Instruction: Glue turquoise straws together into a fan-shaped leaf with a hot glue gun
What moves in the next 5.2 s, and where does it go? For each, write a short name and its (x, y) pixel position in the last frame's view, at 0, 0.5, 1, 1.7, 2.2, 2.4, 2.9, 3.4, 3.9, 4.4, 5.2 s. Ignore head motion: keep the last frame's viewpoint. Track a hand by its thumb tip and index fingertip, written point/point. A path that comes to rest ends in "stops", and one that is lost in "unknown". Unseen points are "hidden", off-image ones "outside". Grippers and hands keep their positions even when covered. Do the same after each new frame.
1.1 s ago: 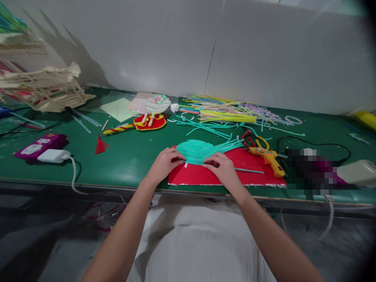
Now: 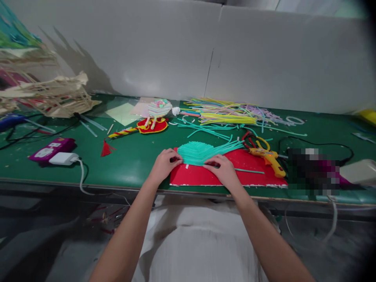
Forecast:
left hand: (182, 160)/(182, 161) (183, 161)/(183, 161) (195, 174)/(192, 157) (205, 178)/(199, 158) (191, 164)/(184, 147) (202, 175)/(198, 157) (176, 160)/(176, 152) (179, 154)/(180, 159) (195, 158)/(203, 154) (197, 163)/(203, 162) (186, 156)/(189, 151)

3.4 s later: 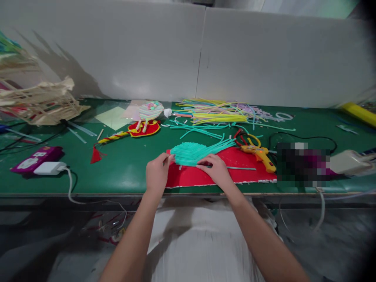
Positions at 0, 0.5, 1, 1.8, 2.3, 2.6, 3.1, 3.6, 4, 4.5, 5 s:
single turquoise straw: (212, 166) (212, 167) (212, 166) (211, 165) (211, 167) (211, 167) (210, 163) (208, 159) stops
left hand: (171, 156)/(172, 162) (187, 160)/(195, 155) (189, 164)/(196, 163) (178, 158)/(181, 153) (186, 163)/(188, 161) (186, 163)/(189, 162) stops
right hand: (197, 165)/(198, 164) (197, 165)/(197, 164) (200, 166)/(200, 165) (200, 165)/(200, 165) (196, 167)/(198, 166) (196, 166)/(196, 166) (195, 166)/(195, 167) (195, 166)/(194, 167) (197, 165)/(193, 167) (196, 166)/(193, 167) (205, 163)/(202, 164)

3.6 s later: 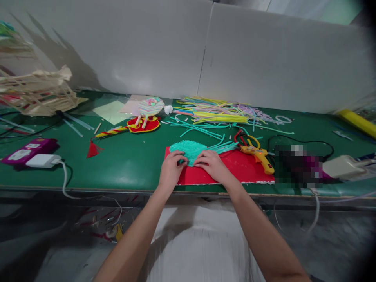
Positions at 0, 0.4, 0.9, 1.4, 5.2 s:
yellow hot glue gun: (260, 156) (260, 156) (260, 156) (260, 156) (226, 147)
left hand: (185, 162)/(188, 161) (185, 162)/(188, 161) (185, 162)/(188, 161) (188, 163)/(190, 162) (168, 133)/(168, 133)
right hand: (195, 164)/(193, 166) (196, 164)/(193, 166) (196, 164)/(192, 165) (205, 162)/(202, 163) (220, 153)/(228, 151)

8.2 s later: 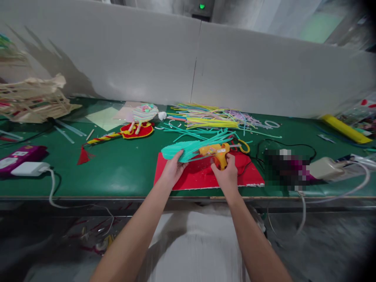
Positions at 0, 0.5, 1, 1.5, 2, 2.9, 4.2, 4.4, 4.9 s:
yellow hot glue gun: (219, 152) (217, 156) (216, 156) (216, 156) (218, 156) (224, 157) (257, 157) (238, 155) (226, 156)
right hand: (211, 161)/(222, 155) (214, 166)/(221, 159) (216, 167)/(220, 161) (217, 167)/(220, 161) (219, 167)/(222, 162) (223, 167)/(227, 162) (245, 165)/(259, 160) (228, 164)/(243, 159) (221, 162)/(246, 150)

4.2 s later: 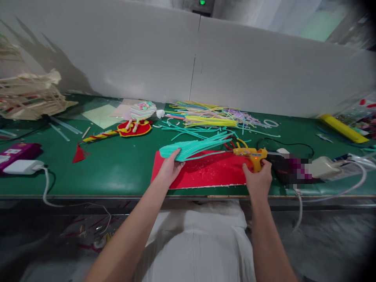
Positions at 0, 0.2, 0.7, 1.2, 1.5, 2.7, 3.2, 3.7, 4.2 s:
yellow hot glue gun: (254, 156) (236, 154) (224, 155) (234, 150) (242, 147) (232, 148) (222, 155) stops
right hand: (243, 164)/(257, 159) (225, 163)/(241, 158) (218, 160)/(244, 149) unknown

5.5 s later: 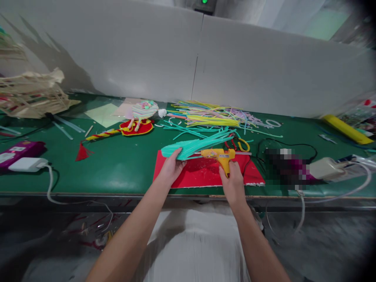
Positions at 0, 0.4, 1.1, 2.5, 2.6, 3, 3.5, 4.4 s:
turquoise fan-shaped straw leaf: (187, 149) (187, 149) (187, 148) (173, 158) stops
yellow hot glue gun: (223, 156) (224, 156) (234, 156) (253, 160) stops
left hand: (183, 148)/(181, 148) (182, 148)/(181, 147) (182, 149)/(180, 147) (174, 173)/(176, 170) (174, 172)/(177, 170) (173, 172)/(176, 170) (172, 172)/(175, 169) (172, 172)/(173, 169)
right hand: (221, 167)/(223, 161) (223, 167)/(225, 161) (230, 166)/(234, 162) (190, 166)/(188, 165) stops

